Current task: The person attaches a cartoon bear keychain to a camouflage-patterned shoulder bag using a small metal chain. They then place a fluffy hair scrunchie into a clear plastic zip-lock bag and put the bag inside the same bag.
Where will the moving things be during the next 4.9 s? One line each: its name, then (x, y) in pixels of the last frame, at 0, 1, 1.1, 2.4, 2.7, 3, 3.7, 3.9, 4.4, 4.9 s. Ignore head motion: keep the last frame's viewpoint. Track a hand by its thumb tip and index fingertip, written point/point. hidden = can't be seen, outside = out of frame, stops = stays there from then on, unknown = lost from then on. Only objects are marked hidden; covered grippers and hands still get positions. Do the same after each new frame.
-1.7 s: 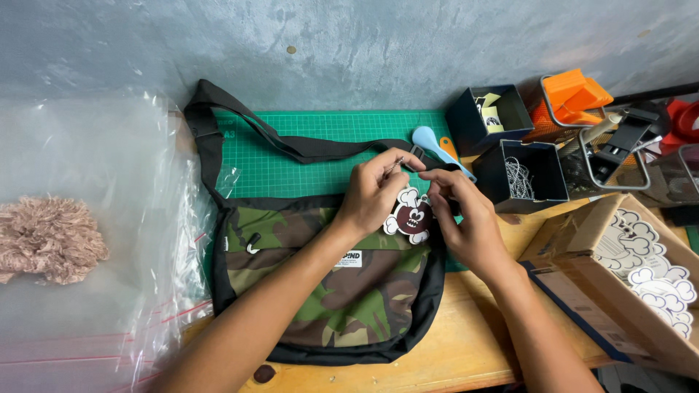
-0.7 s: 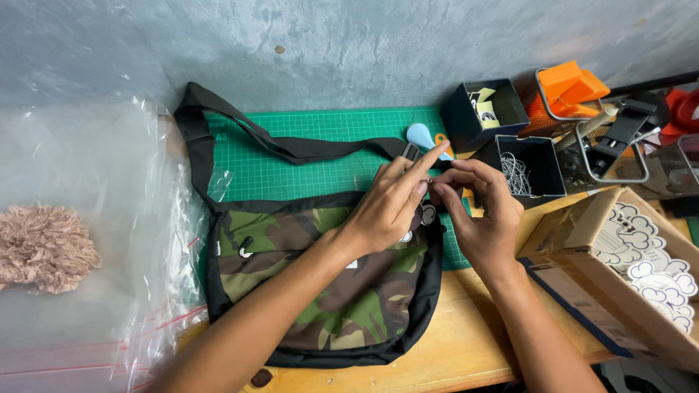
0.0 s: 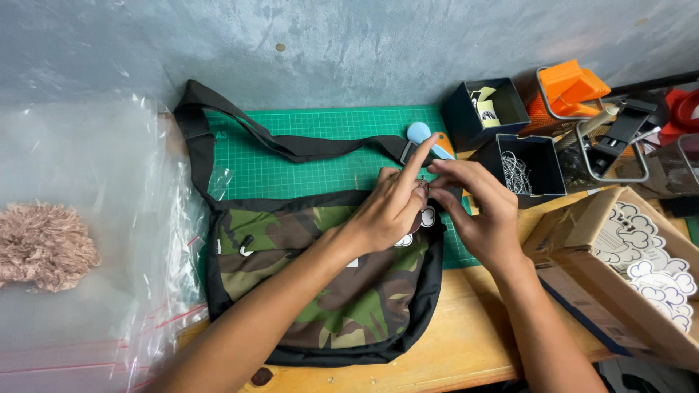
cartoon bear keychain tag: (416, 222) (410, 221) (410, 222) (399, 227) (403, 226) (408, 223) (408, 211) stops
left hand: (419, 194)/(435, 137) (418, 176)/(437, 149) (425, 179)/(439, 153) (416, 185)/(427, 177) (423, 197)/(429, 176) (423, 186)/(422, 194) (415, 179)/(419, 177) (419, 178)/(420, 177) (419, 176)/(424, 172) (414, 186)/(419, 197)
right hand: (430, 187)/(436, 161) (440, 184)/(435, 184) (440, 184)/(437, 185) (442, 181)/(436, 180) (436, 175)/(434, 175) (432, 177)/(433, 176) (427, 181)/(431, 183) (428, 181)/(432, 185) (427, 182)/(429, 184) (428, 180)/(426, 184)

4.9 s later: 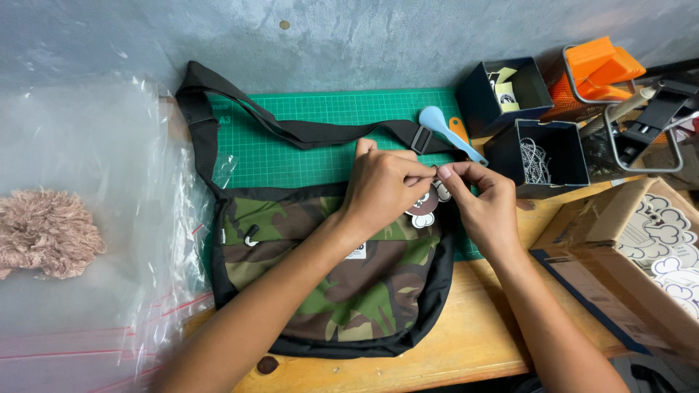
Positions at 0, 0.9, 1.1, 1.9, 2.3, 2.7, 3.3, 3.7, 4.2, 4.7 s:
cartoon bear keychain tag: (424, 202) (420, 207) (418, 208) (420, 207) (431, 211) (425, 216) (419, 215) (440, 236) (423, 262) (414, 273)
left hand: (426, 174)/(431, 187) (420, 170)/(420, 182) (425, 170)/(421, 174) (435, 169)/(431, 168) (438, 184)/(436, 180) (436, 184)/(425, 191) (433, 180)/(427, 187) (527, 136)/(492, 155) (459, 159)/(412, 179) (267, 216)/(266, 205)
right hand: (441, 168)/(439, 172) (440, 173)/(436, 176) (441, 172)/(437, 175) (430, 176)/(436, 170) (449, 167)/(449, 165) (459, 160)/(455, 159) (455, 168)/(452, 154) (402, 224)/(414, 199) (397, 248)/(398, 216) (398, 268)/(383, 215)

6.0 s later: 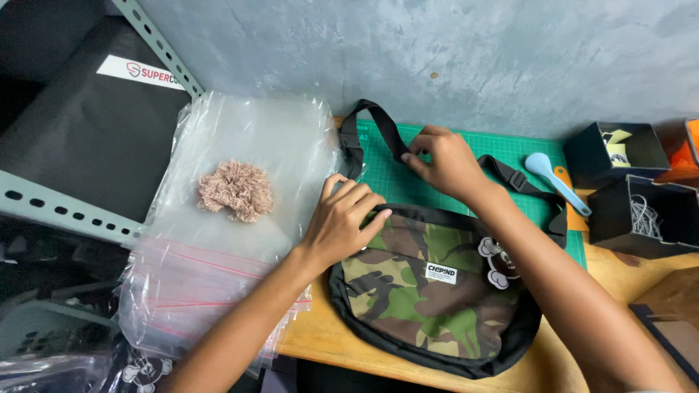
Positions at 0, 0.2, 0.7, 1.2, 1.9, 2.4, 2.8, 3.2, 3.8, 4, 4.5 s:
camouflage shoulder bag: (431, 287) (433, 287) (431, 297) (428, 281) (420, 293) (420, 306) (417, 306) (426, 294) (437, 280) stops
left hand: (387, 210)/(383, 205) (386, 206)/(382, 204) (387, 211)/(383, 209) (379, 200)/(371, 200) (383, 210)/(378, 211) (388, 226)/(382, 221) (381, 206)/(375, 207) (385, 225)/(378, 231) (387, 218)/(395, 209) stops
right hand: (407, 159)/(414, 156) (423, 202)/(435, 220) (427, 167)/(419, 148) (424, 195)/(449, 234) (501, 230)/(499, 232) (454, 253)/(447, 254) (466, 282)/(502, 291) (478, 248)/(524, 255) (452, 217)/(457, 226) (439, 227)/(448, 234) (414, 229)/(420, 212)

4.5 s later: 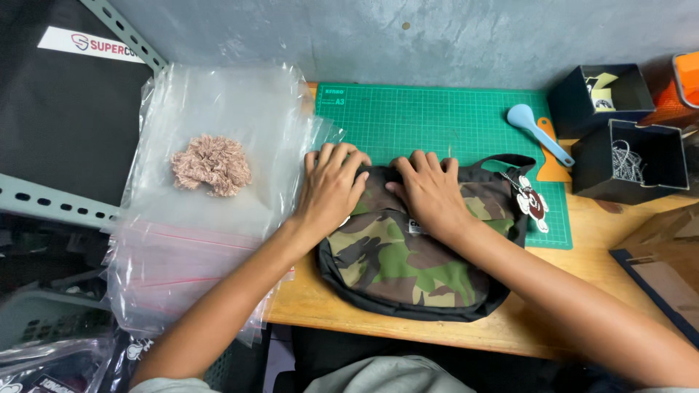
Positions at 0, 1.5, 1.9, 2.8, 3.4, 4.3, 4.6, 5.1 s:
camouflage shoulder bag: (418, 242) (402, 240) (408, 213) (414, 210) stops
cartoon bear keychain tag: (531, 203) (495, 218) (484, 190) (478, 199) (481, 203) (502, 185) stops
left hand: (364, 177)/(367, 167) (429, 227)/(428, 195) (440, 195)/(445, 177) (492, 242)/(474, 188) (479, 223)/(478, 187) (353, 222)/(346, 226) (224, 256)/(227, 233) (207, 257)/(210, 242)
right hand: (391, 191)/(396, 173) (516, 213)/(509, 195) (509, 188)/(510, 173) (504, 189)/(504, 182) (513, 184)/(508, 181) (388, 194)/(391, 194) (266, 252)/(250, 226) (214, 204)/(203, 183)

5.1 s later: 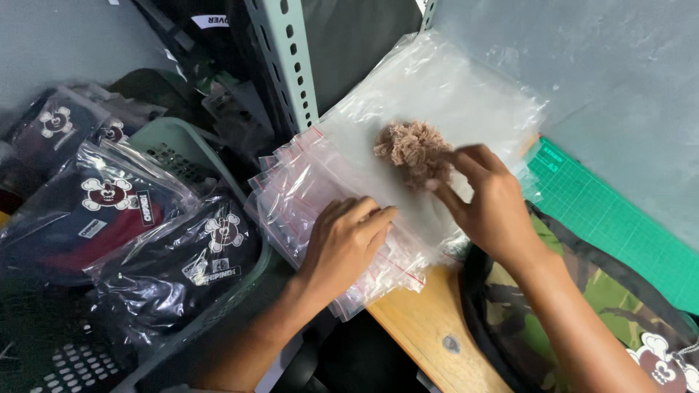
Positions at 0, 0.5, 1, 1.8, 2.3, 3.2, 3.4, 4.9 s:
fluffy pinkish-brown scrunchie: (414, 152) (352, 182) (419, 92) (452, 76) (463, 99) (441, 127) (379, 202) (411, 99)
clear plastic zip-lock bag: (404, 169) (404, 169) (407, 165) (410, 167) (409, 162) (408, 169) (419, 161) (414, 168)
left hand: (387, 222)/(399, 212) (365, 212)/(362, 223) (354, 210)/(357, 216) (348, 218)/(352, 222) (349, 226)/(350, 229) (346, 189)/(355, 187) (334, 203)/(349, 201) (369, 235)/(373, 239)
right hand: (429, 184)/(435, 160) (354, 189)/(351, 181) (411, 101)/(406, 93) (457, 91)/(437, 74) (454, 105)/(454, 93) (442, 138)/(442, 131) (387, 221)/(373, 194) (411, 109)/(405, 95)

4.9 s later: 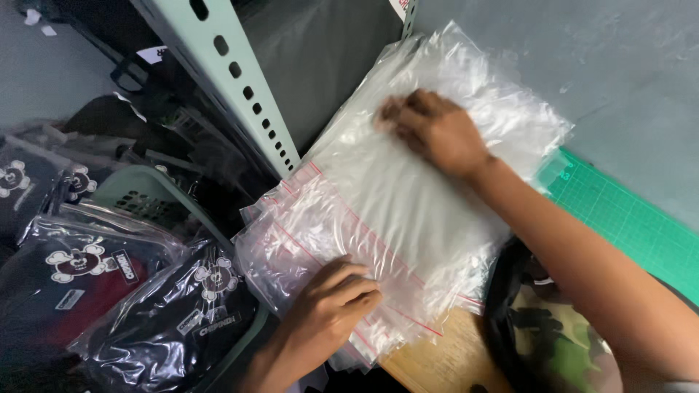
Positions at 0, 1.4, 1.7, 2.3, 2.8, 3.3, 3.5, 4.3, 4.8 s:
fluffy pinkish-brown scrunchie: (395, 116) outside outside (359, 221) (354, 272) (341, 284) (347, 228) (401, 145) (368, 179)
clear plastic zip-lock bag: (410, 202) (482, 152) (412, 205) (444, 190) (438, 192) (446, 191) (440, 201) (444, 227) (442, 232)
left hand: (371, 298)/(375, 300) (392, 117)/(393, 122) (329, 241)/(341, 232) (335, 261)/(362, 250) (338, 249)/(354, 249) (337, 269)/(337, 253) (330, 256)/(351, 243) (342, 290)/(342, 308) (335, 299)/(354, 280)
right hand: (397, 129)/(388, 115) outside outside (364, 222)/(357, 209) (377, 299)/(364, 280) (343, 285)/(326, 259) (347, 217)/(341, 212) (403, 154)/(398, 138) (374, 181)/(358, 164)

